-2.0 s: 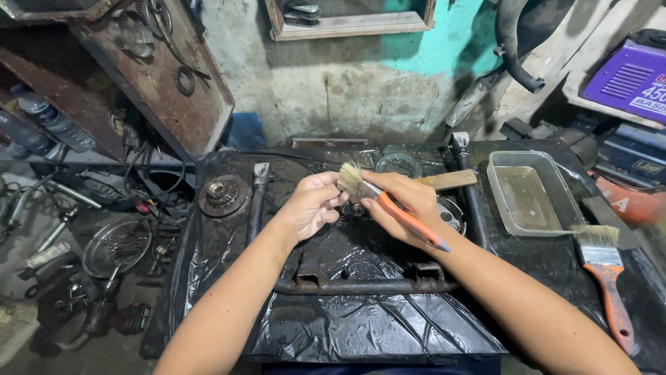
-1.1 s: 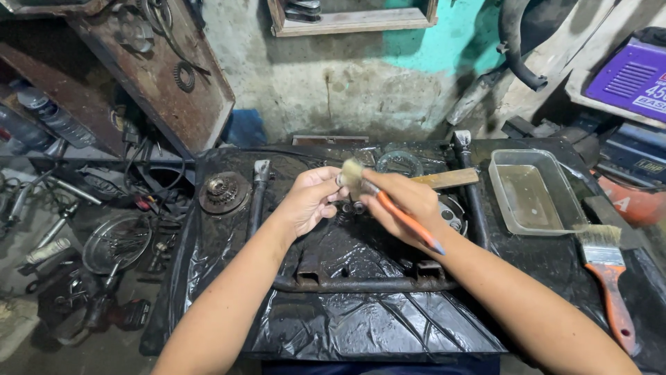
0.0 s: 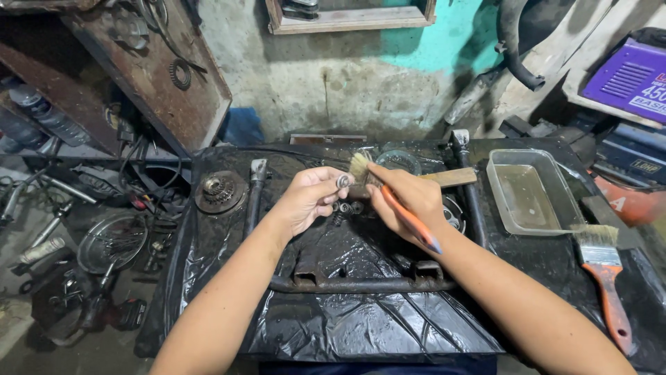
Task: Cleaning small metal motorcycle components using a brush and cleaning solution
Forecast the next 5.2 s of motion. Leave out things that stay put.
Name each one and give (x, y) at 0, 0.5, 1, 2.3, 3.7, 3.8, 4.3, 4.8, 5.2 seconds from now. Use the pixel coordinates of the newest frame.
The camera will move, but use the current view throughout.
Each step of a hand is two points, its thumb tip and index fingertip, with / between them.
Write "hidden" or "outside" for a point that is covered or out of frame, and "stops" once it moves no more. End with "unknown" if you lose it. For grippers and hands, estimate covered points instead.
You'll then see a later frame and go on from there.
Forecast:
small orange-handled paintbrush: (389, 196) (387, 201) (385, 208) (384, 198) (393, 194) (396, 193) (402, 193) (385, 218) (386, 207)
left hand: (345, 181)/(350, 180) (344, 179)/(348, 180) (339, 180)/(343, 175) (352, 188)/(354, 164) (348, 178)/(352, 164) (347, 178)/(352, 165) (352, 184)/(352, 169) (349, 187)/(351, 175) (350, 185)/(356, 171)
right hand: (372, 189)/(367, 171) (370, 197)/(363, 181) (367, 202)/(360, 189) (365, 190)/(361, 180) (374, 186)/(369, 170) (382, 183)/(374, 171) (391, 179)/(381, 161) (358, 210)/(359, 195) (353, 220)/(354, 172)

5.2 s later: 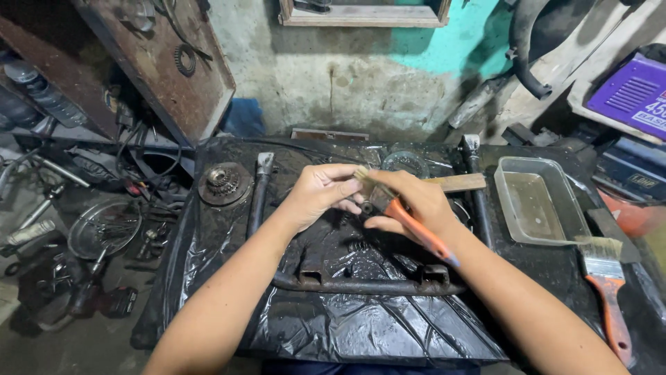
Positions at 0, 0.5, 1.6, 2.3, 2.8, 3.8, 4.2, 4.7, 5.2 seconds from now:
small orange-handled paintbrush: (398, 209) (384, 185) (392, 172) (397, 166) (393, 169) (375, 178) (384, 171) stops
small round metal retainer: (359, 180) (348, 167) (352, 170) hidden hidden hidden hidden hidden hidden
left hand: (361, 184)/(367, 171) (349, 169)/(353, 156) (350, 171)/(355, 163) (331, 188)/(334, 189) (337, 193)/(344, 172) (339, 168)/(341, 151) (341, 168)/(344, 152) (339, 167)/(348, 157) (341, 165)/(349, 153)
right hand: (363, 220)/(368, 171) (386, 193)/(372, 174) (392, 180)/(383, 158) (398, 175)/(394, 168) (393, 178)/(390, 176) (377, 189)/(373, 177) (384, 182)/(382, 171) (380, 190)/(376, 176) (384, 185)/(381, 172)

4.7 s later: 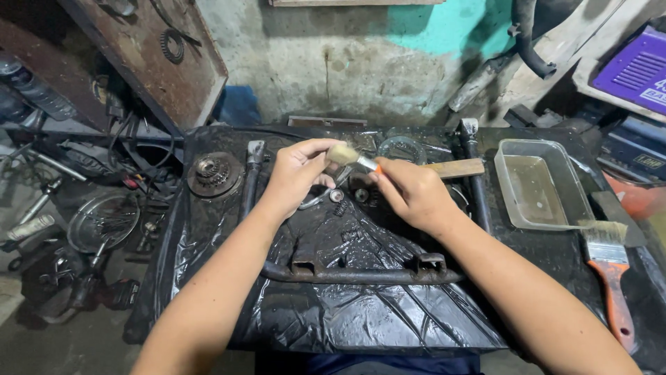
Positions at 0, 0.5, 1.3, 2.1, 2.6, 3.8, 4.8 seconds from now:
small orange-handled paintbrush: (375, 167) (377, 162) (369, 167) (438, 118) (561, 166) (380, 159) (373, 174)
left hand: (331, 154)/(341, 143) (332, 152)/(341, 139) (332, 158)/(339, 140) (331, 163)/(343, 149) (327, 167)/(348, 163) (343, 160)/(349, 151) (342, 165)/(351, 155)
right hand: (374, 177)/(370, 163) (378, 172)/(375, 158) (375, 174)/(369, 159) (438, 139)/(441, 126) (557, 170)/(582, 176) (384, 172)/(379, 155) (379, 184)/(376, 170)

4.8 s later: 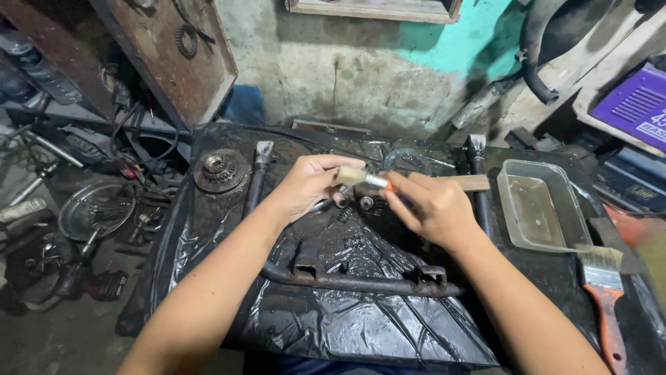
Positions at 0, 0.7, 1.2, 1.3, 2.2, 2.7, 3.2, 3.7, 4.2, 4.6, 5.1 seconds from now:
small orange-handled paintbrush: (383, 183) (386, 181) (389, 183) (389, 185) (392, 178) (393, 171) (382, 178) (394, 166) (389, 176) (392, 177) (393, 173)
small round metal retainer: (338, 173) (341, 170) (343, 169) (343, 169) (348, 172) (343, 165) (338, 164) (350, 155) (347, 160) (350, 164) (350, 164)
left hand: (351, 172)/(361, 163) (348, 168)/(357, 162) (347, 169)/(358, 149) (346, 169)/(353, 144) (347, 178)/(361, 156) (339, 169)/(351, 156) (336, 169)/(346, 160) (348, 162)/(355, 153) (347, 169)/(343, 164) (351, 175)/(351, 154) (350, 172)/(353, 155)
right hand: (388, 194)/(386, 179) (389, 191)/(390, 177) (391, 192)/(387, 177) (392, 194)/(387, 180) (392, 187)/(389, 173) (394, 182)/(395, 170) (384, 188)/(384, 176) (394, 179)/(394, 168) (387, 187)/(388, 176) (391, 188)/(390, 176) (393, 186)/(393, 174)

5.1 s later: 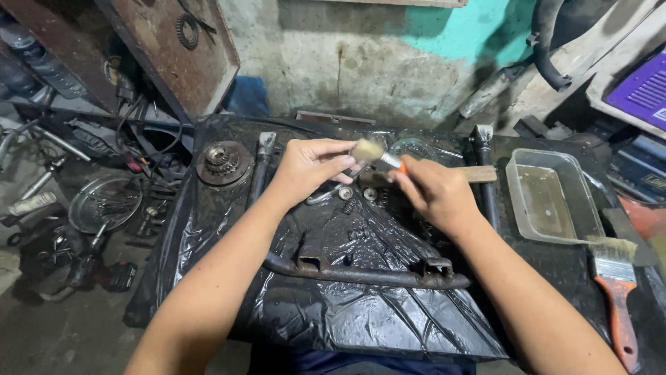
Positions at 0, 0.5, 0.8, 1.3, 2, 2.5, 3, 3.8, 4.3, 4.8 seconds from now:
small orange-handled paintbrush: (398, 162) (398, 160) (410, 155) (396, 165) (393, 165) (398, 158) (392, 168) (398, 161) (396, 162) (393, 169)
right hand: (397, 176)/(397, 163) (396, 174)/(396, 163) (408, 167)/(410, 154) (395, 178)/(392, 165) (393, 178)/(391, 166) (396, 173)/(396, 161) (393, 182)/(391, 170) (399, 176)/(399, 168) (396, 177)/(396, 171) (395, 181)/(394, 172)

